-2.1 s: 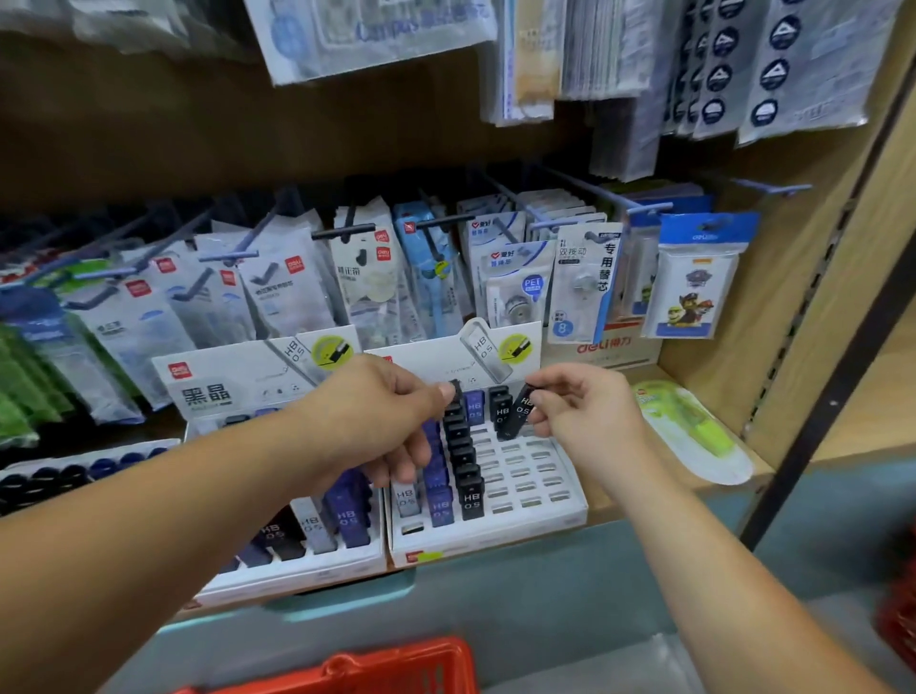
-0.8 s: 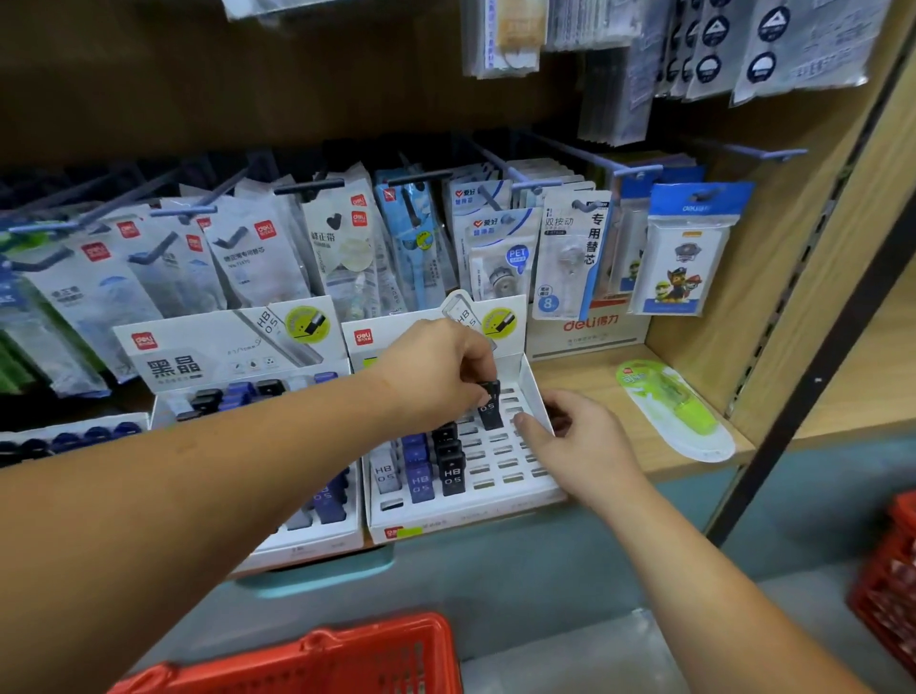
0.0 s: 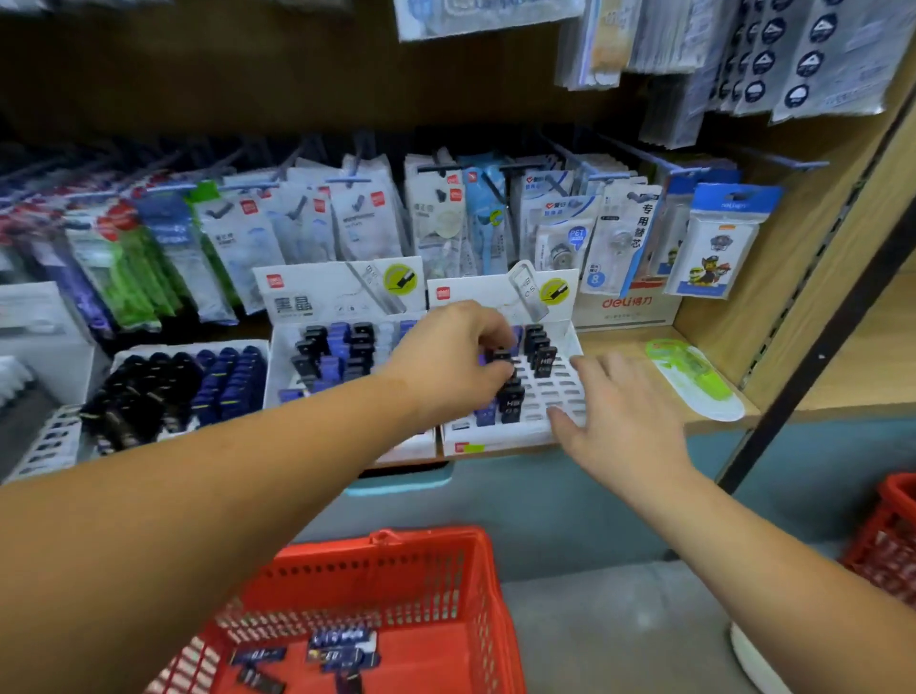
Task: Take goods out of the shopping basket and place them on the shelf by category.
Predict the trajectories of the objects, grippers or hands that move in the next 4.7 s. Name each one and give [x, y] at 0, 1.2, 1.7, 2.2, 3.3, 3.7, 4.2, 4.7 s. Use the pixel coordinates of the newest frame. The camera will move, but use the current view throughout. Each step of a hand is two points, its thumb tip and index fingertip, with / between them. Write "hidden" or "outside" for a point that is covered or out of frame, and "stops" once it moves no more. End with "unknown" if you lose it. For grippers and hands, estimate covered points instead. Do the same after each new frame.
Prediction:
white-capped pencil lead case: hidden [350, 658] [358, 689] outside outside [411, 693] outside outside
bunch of blue and black lead cases: hidden [253, 662] [255, 676] [268, 691] outside outside outside outside
left hand: [502, 363]/[506, 344] outside/[278, 693] outside/[261, 671] outside/[264, 675] outside outside outside [237, 633]/[216, 676]
right hand: [553, 413]/[576, 383] outside [310, 685]/[313, 638] outside/[366, 683] outside/[408, 693] outside/[414, 693] outside outside

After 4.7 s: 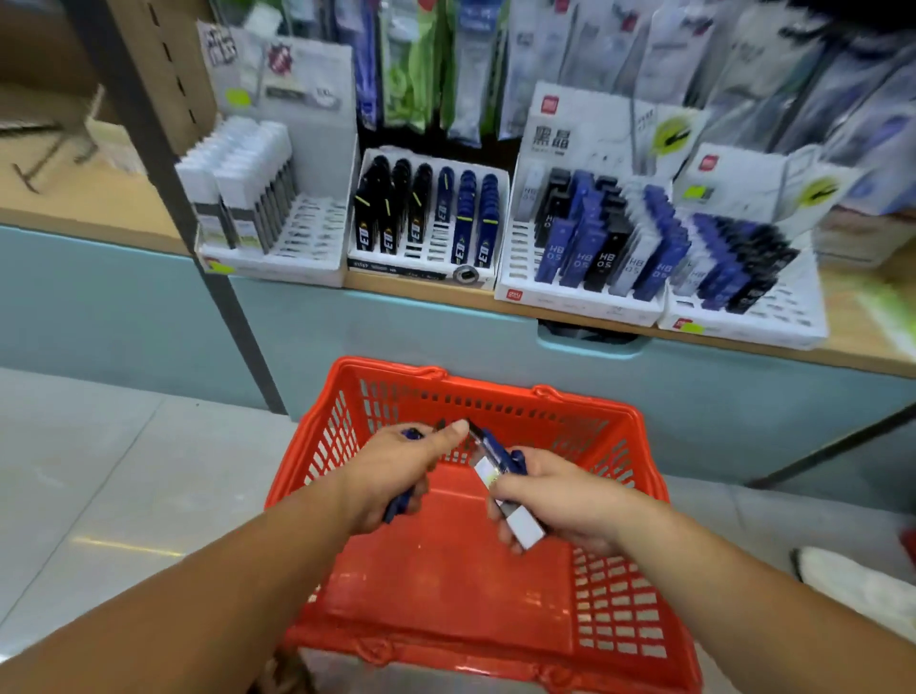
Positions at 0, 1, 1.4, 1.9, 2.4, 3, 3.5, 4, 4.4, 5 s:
white-capped pencil lead case: [510, 504] [519, 412] [511, 470] [472, 484] [439, 497] [444, 311] [411, 263] [375, 240] [373, 245] [395, 217]
bunch of blue and black lead cases: [405, 472] [435, 331] [387, 397] [349, 479] [340, 444] [312, 263] [348, 254] [298, 215] [290, 223] [325, 227]
blue pencil lead case: hidden hidden hidden hidden hidden hidden hidden [452, 186] [420, 236] [470, 170]
left hand: [470, 420]/[441, 448] [516, 323]/[487, 329] [435, 408]/[409, 395] [380, 485]/[358, 481] [370, 450]/[355, 449] [348, 305]/[326, 289] [408, 279]/[385, 260] [333, 220]/[330, 229] [334, 200]/[332, 216] [371, 234]/[356, 239]
right hand: [494, 495]/[486, 481] [450, 386]/[429, 388] [456, 437]/[472, 437] [395, 557]/[433, 552] [394, 472]/[405, 477] [391, 213]/[404, 256] [409, 150]/[384, 203] [394, 176]/[400, 193] [360, 265]/[369, 240] [408, 176]/[415, 153]

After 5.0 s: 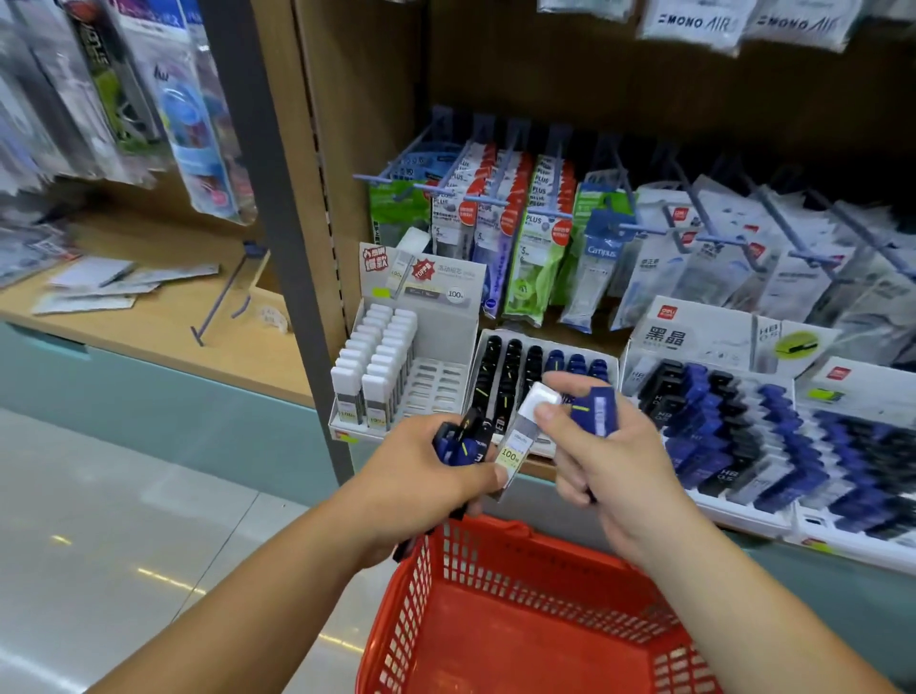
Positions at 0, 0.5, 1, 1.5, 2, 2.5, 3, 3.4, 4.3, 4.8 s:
white-capped pencil lead case: [521, 436] [465, 330] [450, 318] [436, 336] stops
bunch of blue and black lead cases: [458, 448] [362, 445] [360, 428] [369, 427] [371, 419] [454, 409] [485, 430] [476, 433] [466, 411] [471, 409]
blue pencil lead case: hidden hidden hidden hidden hidden [520, 382] [555, 400] [555, 398] [556, 376] [552, 370]
blue pencil lead case: hidden hidden hidden hidden hidden hidden [546, 415] [537, 408] [519, 389] [524, 384]
blue pencil lead case: [601, 412] [540, 306] [487, 279] [464, 306] [446, 323] [536, 400] [577, 418] [625, 383] [607, 360] [587, 362]
left hand: [504, 469]/[487, 466] [402, 391]/[400, 403] [409, 421]/[392, 419] [413, 415]/[401, 416] [413, 408]/[404, 409] [504, 399]/[488, 406] [543, 425]/[526, 422] [532, 421]/[517, 418] [505, 414]/[496, 401] [509, 411]/[501, 399]
right hand: [540, 409]/[546, 384] [478, 310]/[489, 304] [448, 299]/[458, 285] [431, 325]/[438, 314] [421, 326]/[428, 318] [531, 322]/[507, 350] [582, 350]/[531, 372] [589, 368]/[569, 391] [568, 369]/[571, 361] [553, 367]/[562, 377]

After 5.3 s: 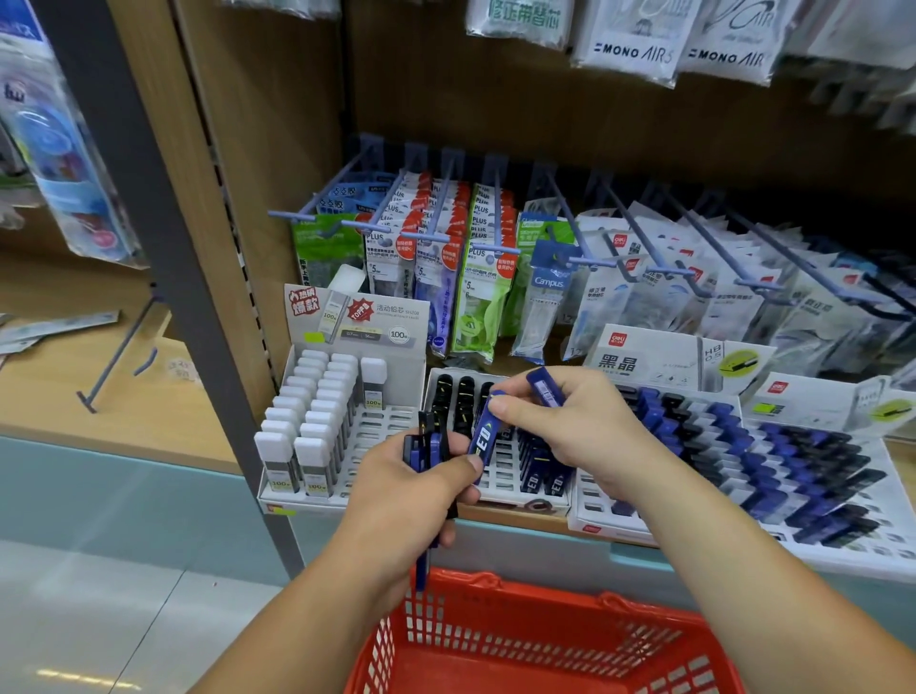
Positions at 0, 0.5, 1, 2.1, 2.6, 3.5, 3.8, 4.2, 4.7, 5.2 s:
bunch of blue and black lead cases: [426, 461] [438, 475] [428, 467] [434, 461] [438, 446] [430, 448] [430, 450] [424, 454] [424, 455] [406, 462]
blue pencil lead case: [487, 432] [525, 416] [510, 431] [506, 425] [506, 425] [506, 425] [506, 425] [506, 425] hidden hidden
blue pencil lead case: [545, 388] [568, 378] [553, 395] [556, 418] [504, 420] [498, 429] [501, 431] [528, 421] [508, 424] [505, 426]
left hand: [476, 459]/[467, 445] [480, 480]/[476, 469] [475, 455]/[465, 459] [482, 466]/[467, 467] [489, 446]/[486, 442] [479, 437]/[474, 444] [478, 442]/[476, 447] [470, 457]/[463, 460] [468, 454]/[453, 460] [456, 468]/[439, 468]
right hand: [501, 403]/[500, 399] [525, 394]/[533, 384] [513, 413]/[521, 408] [542, 338]/[505, 389] [504, 380]/[491, 376] [494, 414]/[505, 402] [519, 414]/[502, 385] [527, 402]/[525, 394] [511, 422]/[508, 408] [507, 420]/[501, 418]

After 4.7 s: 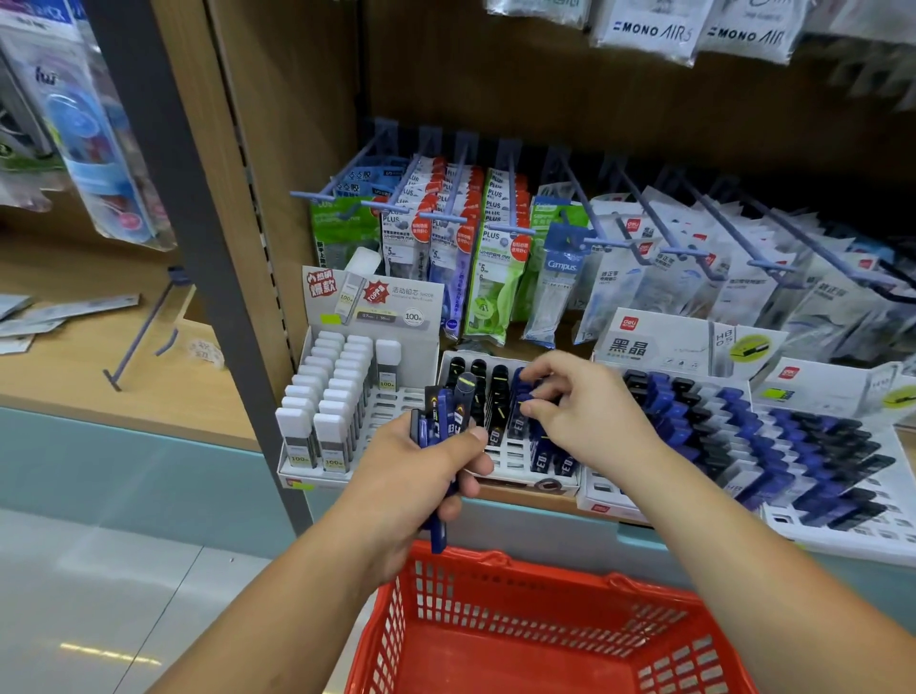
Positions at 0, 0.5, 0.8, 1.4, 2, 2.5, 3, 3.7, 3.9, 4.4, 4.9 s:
bunch of blue and black lead cases: [438, 432] [422, 438] [404, 442] [412, 438] [407, 439] [407, 444] [422, 441] [433, 447] [420, 450] [404, 447] [415, 436]
black pencil lead case: [461, 405] [461, 417] [445, 421] [486, 410] [498, 425] [498, 432] [498, 432] [498, 432] [498, 432] [498, 432] hidden
blue pencil lead case: hidden hidden hidden [424, 425] [427, 423] [459, 428] [491, 428] [534, 408] [524, 419] [521, 422] hidden
black pencil lead case: hidden hidden hidden hidden hidden [425, 434] [447, 425] [455, 428] [464, 429] [464, 427] [463, 439]
left hand: [481, 432]/[466, 438] [470, 443]/[453, 444] [455, 448]/[435, 448] [463, 447]/[444, 440] [443, 439]/[434, 442] [447, 456]/[442, 461] [468, 440]/[465, 451] [465, 462]/[461, 454] [471, 442]/[455, 436] [455, 446]/[444, 446] [463, 440]/[459, 425]
right hand: [522, 404]/[519, 389] [519, 401]/[513, 399] [524, 401]/[515, 401] [503, 386]/[507, 373] [506, 420]/[514, 419] [499, 387]/[492, 391] [525, 407]/[513, 393] [555, 390]/[551, 381] [539, 404]/[532, 393] [527, 410]/[520, 396] [484, 448]/[475, 432]

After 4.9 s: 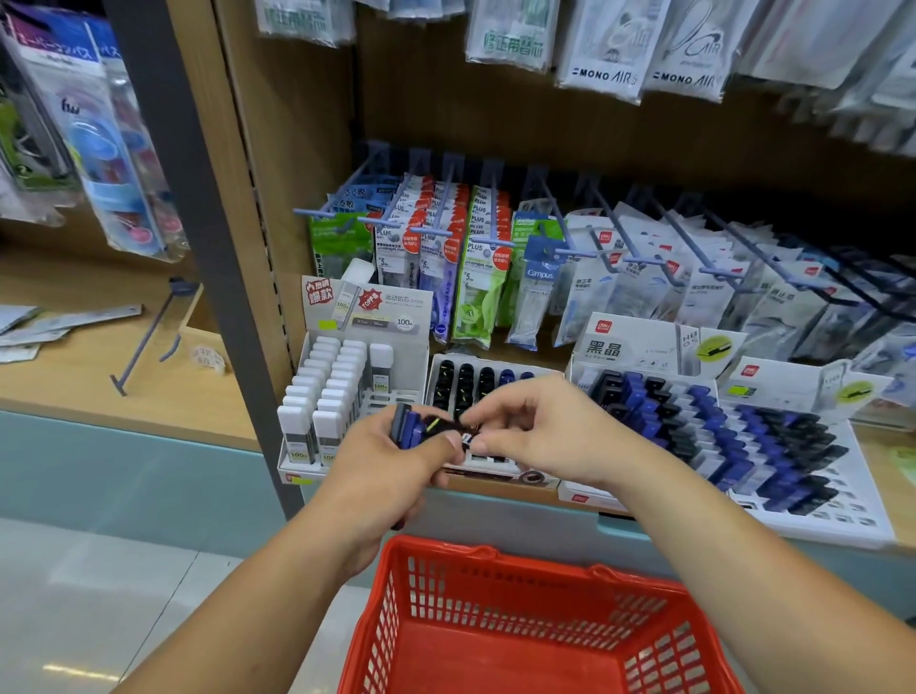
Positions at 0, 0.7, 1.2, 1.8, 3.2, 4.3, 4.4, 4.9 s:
bunch of blue and black lead cases: [406, 429] [403, 432] [416, 431] [415, 429] [437, 428] [437, 424] [435, 428] [461, 421]
black pencil lead case: [451, 431] [500, 419] [487, 432] [482, 436] [486, 444] [486, 444] [486, 444] hidden
blue pencil lead case: hidden hidden [424, 427] [439, 426] [508, 431] hidden hidden hidden
blue pencil lead case: hidden hidden [416, 424] [422, 426] [474, 419] [495, 434] [503, 427] [519, 400]
left hand: [451, 433]/[447, 420] [443, 426]/[445, 436] [447, 435]/[452, 429] [448, 441]/[451, 446] [464, 436]/[471, 439] [440, 391]/[471, 425] [432, 404]/[469, 428] [464, 438]/[460, 414]
right hand: [470, 440]/[462, 425] [506, 407]/[507, 399] [497, 417]/[494, 410] [489, 432]/[484, 426] [510, 417]/[516, 418] [521, 440]/[518, 427] [532, 436]/[529, 425] [526, 418]/[520, 418]

